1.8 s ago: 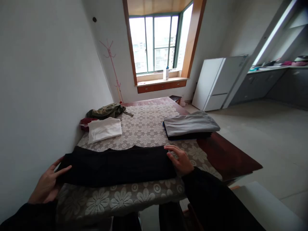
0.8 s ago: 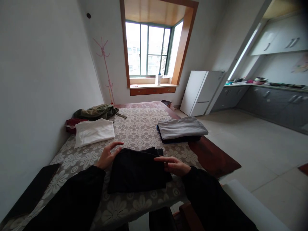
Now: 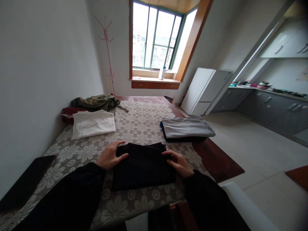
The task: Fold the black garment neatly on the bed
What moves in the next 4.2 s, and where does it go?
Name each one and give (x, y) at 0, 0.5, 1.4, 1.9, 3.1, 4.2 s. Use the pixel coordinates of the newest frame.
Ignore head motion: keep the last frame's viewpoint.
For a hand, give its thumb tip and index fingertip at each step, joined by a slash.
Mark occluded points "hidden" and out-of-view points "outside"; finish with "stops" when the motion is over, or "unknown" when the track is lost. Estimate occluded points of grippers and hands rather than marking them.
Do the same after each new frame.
black garment: (143, 167) (144, 166) (134, 140) (135, 139) (136, 142) (134, 139)
left hand: (128, 154)/(126, 143) (124, 151)/(116, 154) (118, 133)/(110, 130) (118, 135)/(109, 133) (120, 142)/(118, 142) (116, 135)/(117, 135)
right hand: (166, 160)/(162, 155) (163, 157)/(164, 150) (150, 134)/(150, 123) (150, 136)/(151, 123) (148, 137)/(151, 125) (151, 134)/(149, 127)

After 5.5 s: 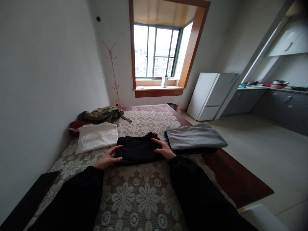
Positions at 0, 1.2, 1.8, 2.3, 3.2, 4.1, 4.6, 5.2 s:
left hand: (123, 159)/(123, 146) (116, 164)/(123, 145) (116, 165)/(122, 146) (115, 165)/(123, 146) (120, 164)/(123, 146) (117, 153)/(119, 145) (126, 159)/(127, 147) (134, 168)/(138, 153)
right hand: (155, 151)/(151, 139) (156, 156)/(151, 139) (156, 156)/(151, 139) (155, 156)/(151, 139) (156, 156)/(151, 139) (156, 156)/(151, 139) (157, 154)/(150, 140) (140, 173)/(134, 154)

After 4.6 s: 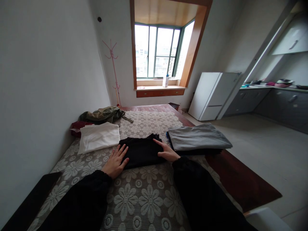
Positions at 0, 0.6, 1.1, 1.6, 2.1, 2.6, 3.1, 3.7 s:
left hand: (128, 159)/(129, 148) (136, 169)/(140, 154) (135, 167)/(137, 164) (135, 168)/(132, 169) (135, 168)/(132, 169) (134, 167)/(133, 168) (135, 167)/(135, 165) (136, 153)/(136, 151)
right hand: (159, 155)/(152, 140) (143, 174)/(136, 155) (146, 166)/(145, 160) (147, 167)/(148, 164) (147, 167)/(148, 166) (147, 166)/(149, 165) (145, 167)/(148, 164) (141, 152)/(143, 148)

